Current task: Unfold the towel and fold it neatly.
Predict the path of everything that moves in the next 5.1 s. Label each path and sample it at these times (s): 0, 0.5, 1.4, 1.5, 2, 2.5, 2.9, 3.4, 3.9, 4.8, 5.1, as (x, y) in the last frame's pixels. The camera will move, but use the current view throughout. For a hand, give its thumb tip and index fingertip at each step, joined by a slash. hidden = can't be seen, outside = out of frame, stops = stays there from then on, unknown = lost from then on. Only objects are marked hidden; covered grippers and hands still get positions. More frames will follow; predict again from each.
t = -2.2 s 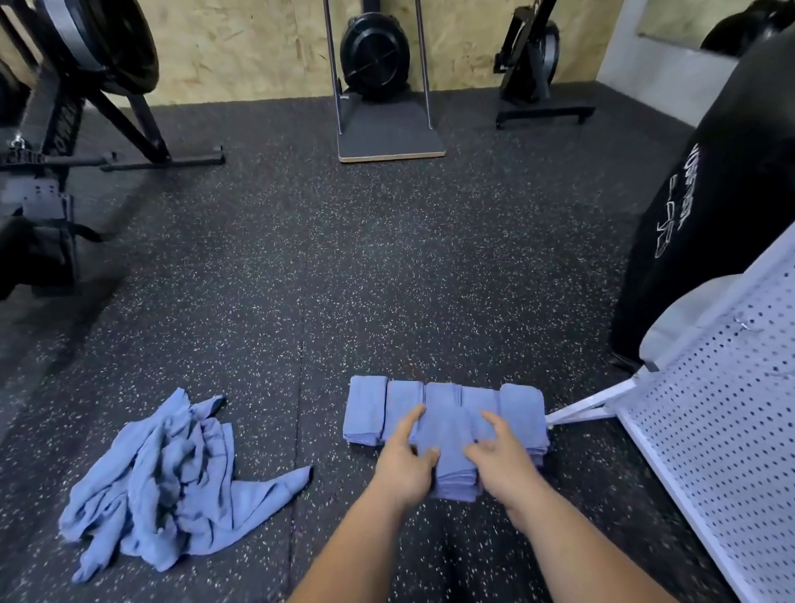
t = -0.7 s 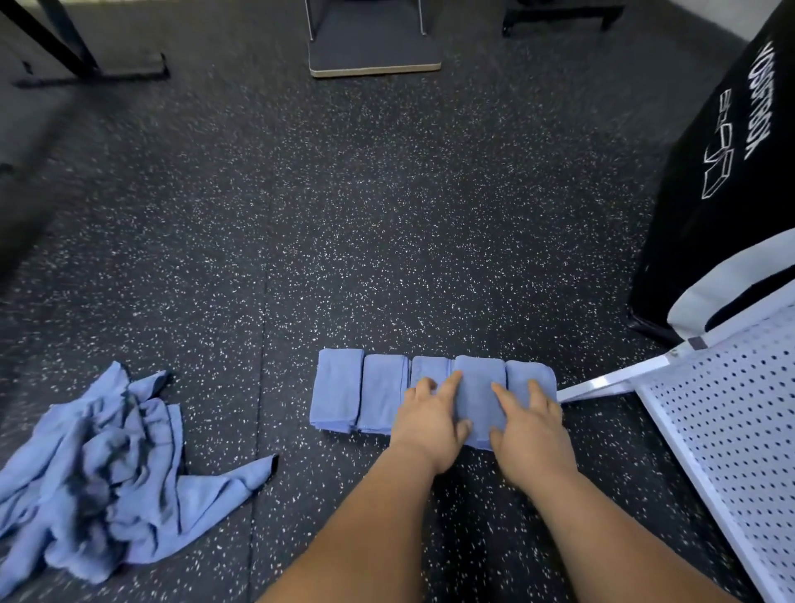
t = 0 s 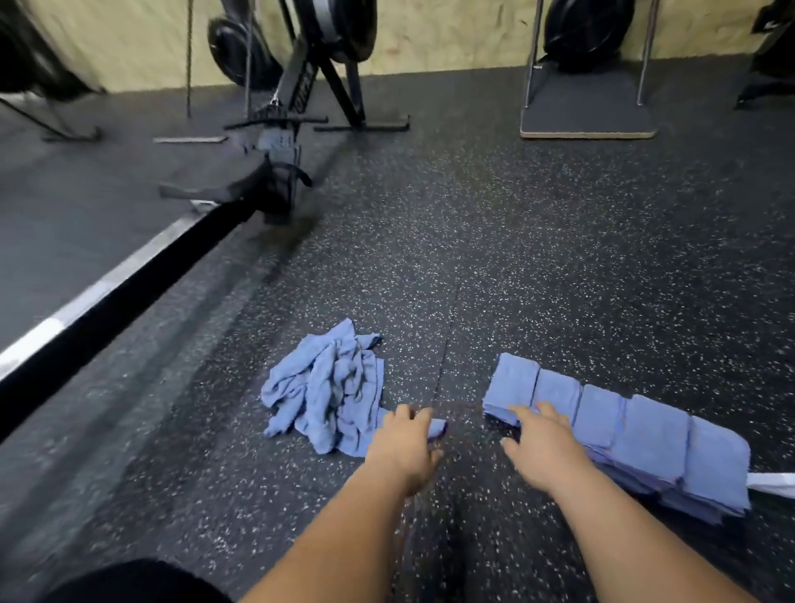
blue Yoga Fitness towel: (327, 388) (327, 388) (321, 382) (321, 384) (319, 393) (369, 422) (406, 388) (416, 345) (440, 348) (431, 324) (415, 305)
left hand: (438, 447)/(428, 409) (331, 465)/(322, 429) (306, 410)/(312, 401) (300, 392)/(304, 378) (277, 314)/(268, 315) (316, 353)/(306, 293) (345, 286)/(337, 293) (311, 222)/(308, 237) (297, 266)/(299, 263) (300, 240)/(306, 254) (240, 240)/(253, 247)
right hand: (502, 436)/(512, 406) (370, 447)/(372, 415) (361, 419)/(362, 393) (353, 413)/(351, 387) (288, 378)/(285, 342) (332, 333)/(334, 353) (402, 281)/(414, 310) (442, 278)/(445, 284) (490, 263)/(491, 276) (470, 265)/(471, 269) (516, 259)/(516, 266)

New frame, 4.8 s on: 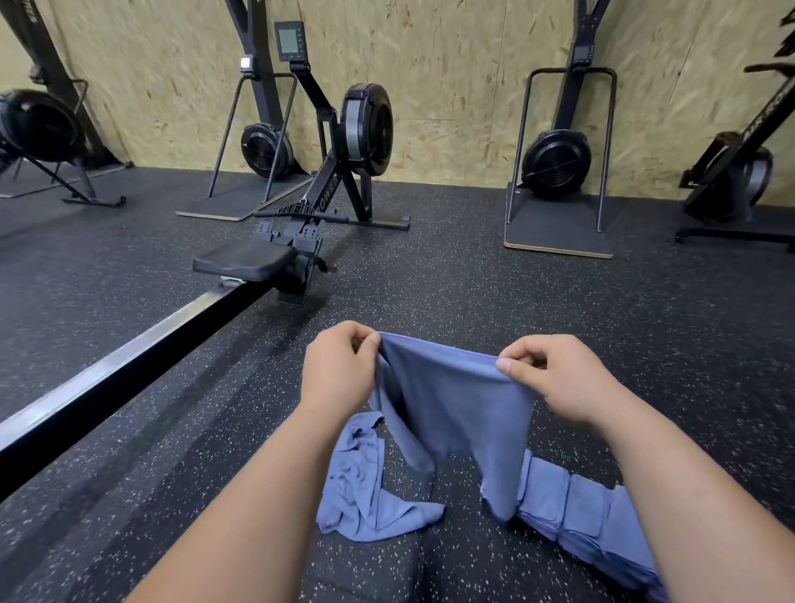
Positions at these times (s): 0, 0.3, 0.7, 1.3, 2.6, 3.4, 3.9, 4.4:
blue Yoga Fitness towel: (455, 408) (440, 391) (435, 413) (437, 419) (447, 452) (426, 387) (444, 396) (450, 387)
left hand: (371, 335)/(375, 346) (323, 331)/(331, 336) (288, 330)/(297, 334) (364, 351)/(369, 357) (434, 367)/(438, 350) (326, 330)/(333, 319) (351, 337)/(349, 330) (333, 334)/(337, 331)
right hand: (499, 366)/(501, 370) (531, 364)/(532, 369) (555, 369)/(560, 375) (504, 355)/(497, 347) (456, 377)/(456, 367) (534, 369)/(537, 370) (568, 345)/(565, 337) (565, 333)/(561, 321)

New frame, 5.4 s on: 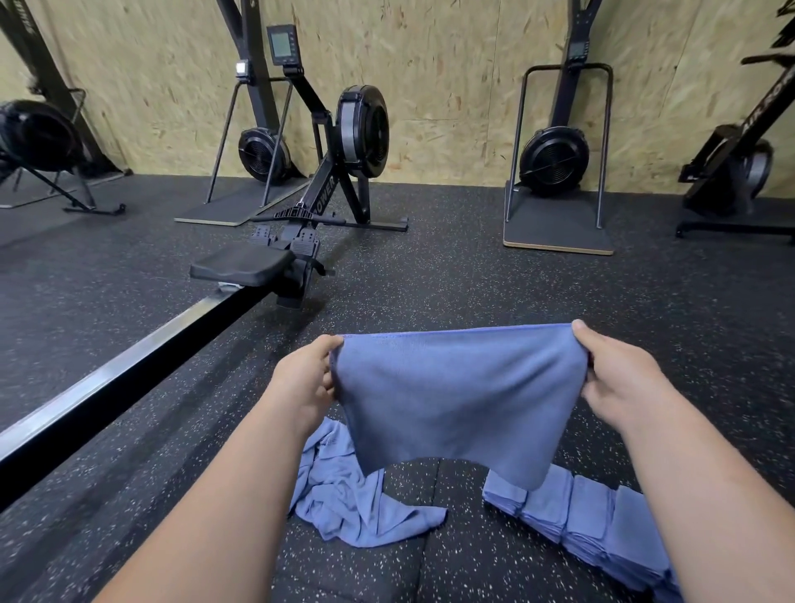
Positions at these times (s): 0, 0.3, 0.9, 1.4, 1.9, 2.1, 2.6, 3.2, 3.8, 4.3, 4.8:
blue Yoga Fitness towel: (457, 398) (462, 434) (439, 424) (440, 429) (447, 429) (455, 415) (470, 400) (457, 407) (441, 419) (469, 436) (434, 417)
left hand: (346, 343)/(338, 351) (383, 352)/(379, 355) (435, 359)/(433, 355) (426, 366)/(447, 354) (424, 374)/(438, 358) (420, 384)/(418, 365) (406, 385)/(405, 386) (395, 360)/(393, 358) (378, 358)/(388, 349) (444, 392)/(444, 367) (420, 340)/(426, 336)
right hand: (567, 325)/(561, 332) (524, 337)/(523, 347) (446, 352)/(443, 348) (446, 353)/(440, 346) (466, 357)/(459, 348) (477, 346)/(469, 337) (507, 335)/(497, 325) (514, 349)/(506, 345) (499, 366)/(495, 359) (460, 381)/(455, 374) (464, 429)/(460, 408)

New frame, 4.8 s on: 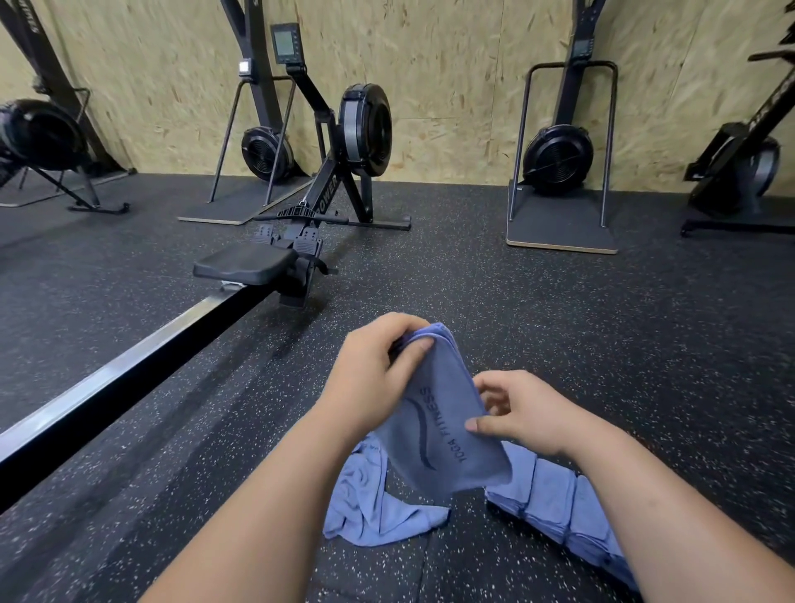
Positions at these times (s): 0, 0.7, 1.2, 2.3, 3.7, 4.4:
blue Yoga Fitness towel: (437, 416) (428, 366) (445, 392) (455, 371) (453, 375) (475, 354)
left hand: (423, 340)/(429, 336) (320, 316)/(324, 332) (340, 338)/(343, 351) (363, 371)/(372, 344) (421, 352)/(406, 357) (454, 349)/(444, 363)
right hand: (467, 429)/(463, 408) (525, 334)/(524, 359) (522, 340)/(524, 336) (546, 375)/(530, 337) (483, 346)/(488, 341) (500, 341)/(514, 338)

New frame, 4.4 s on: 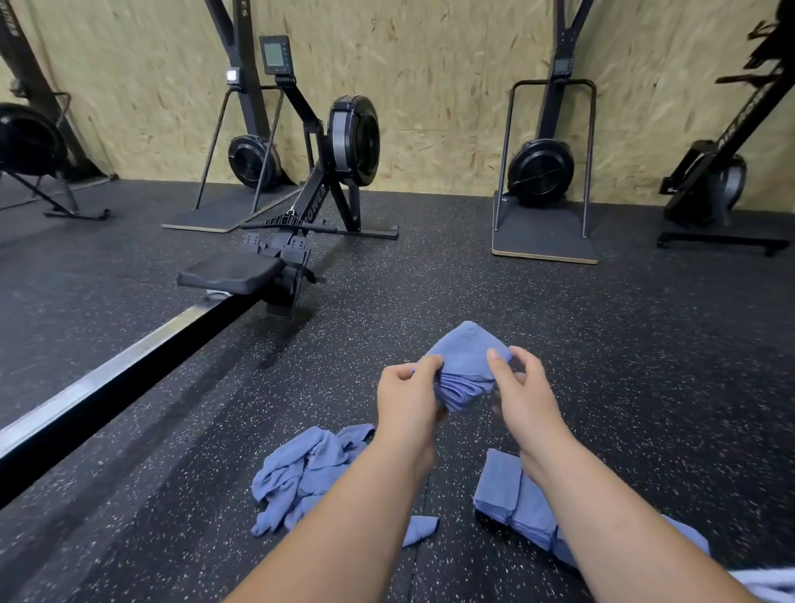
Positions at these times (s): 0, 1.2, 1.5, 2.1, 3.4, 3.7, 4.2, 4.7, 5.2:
blue Yoga Fitness towel: (465, 363) (580, 553) (578, 539) (580, 502) (569, 506) stops
blue Yoga Fitness towel: (420, 528) (420, 528) (420, 528) (420, 528) (420, 528) (420, 528) (420, 528) (354, 454) (358, 466)
left hand: (444, 358)/(434, 372) (567, 548)/(574, 524) (562, 533)/(567, 503) (560, 505)/(572, 482) (425, 533)/(417, 508) (367, 562)/(357, 528) (381, 557)/(371, 529) (365, 530)/(366, 525) (349, 472)/(355, 466)
right hand: (488, 350)/(501, 347) (599, 559)/(593, 522) (597, 545)/(594, 507) (596, 518)/(599, 495) (469, 509)/(473, 484) (406, 525)/(403, 501) (406, 540)/(406, 518) (402, 527)/(402, 507) (399, 496)/(399, 475)

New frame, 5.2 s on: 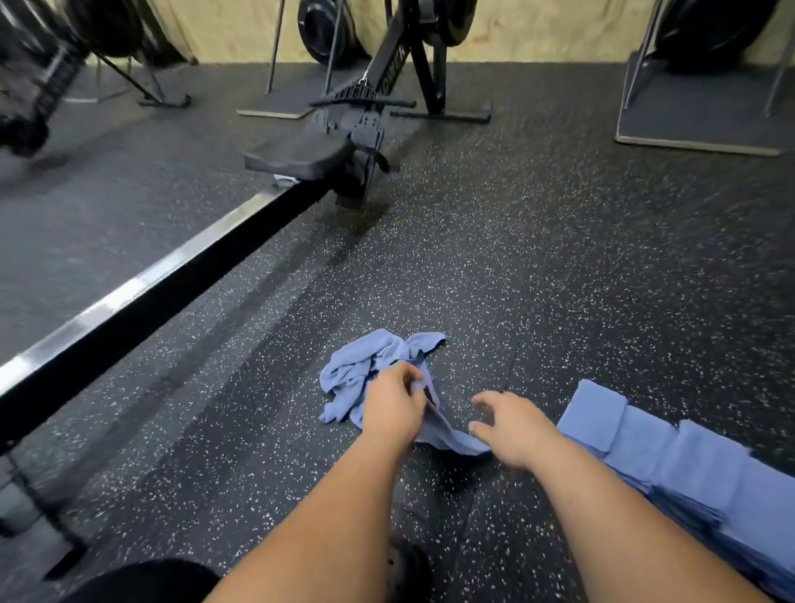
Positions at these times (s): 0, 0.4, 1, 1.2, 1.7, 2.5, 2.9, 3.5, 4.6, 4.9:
blue Yoga Fitness towel: (430, 413) (436, 413) (542, 505) (571, 449) (583, 409) (611, 340) (617, 417) (591, 364) (588, 408) (563, 385)
left hand: (415, 385)/(422, 380) (441, 333)/(447, 310) (541, 393)/(527, 375) (538, 343)/(523, 355) (569, 333)/(548, 330) (462, 241)/(426, 283) (593, 284)/(598, 260) (561, 244)/(559, 262) (567, 299)/(567, 267) (582, 288)/(597, 265)
right hand: (472, 421)/(473, 396) (470, 369)/(464, 321) (589, 362)/(575, 368) (671, 326)/(661, 339) (674, 280)/(664, 303) outside (653, 283)/(638, 300) (707, 310)/(696, 329) (683, 328)/(636, 275) (630, 308)/(655, 312)

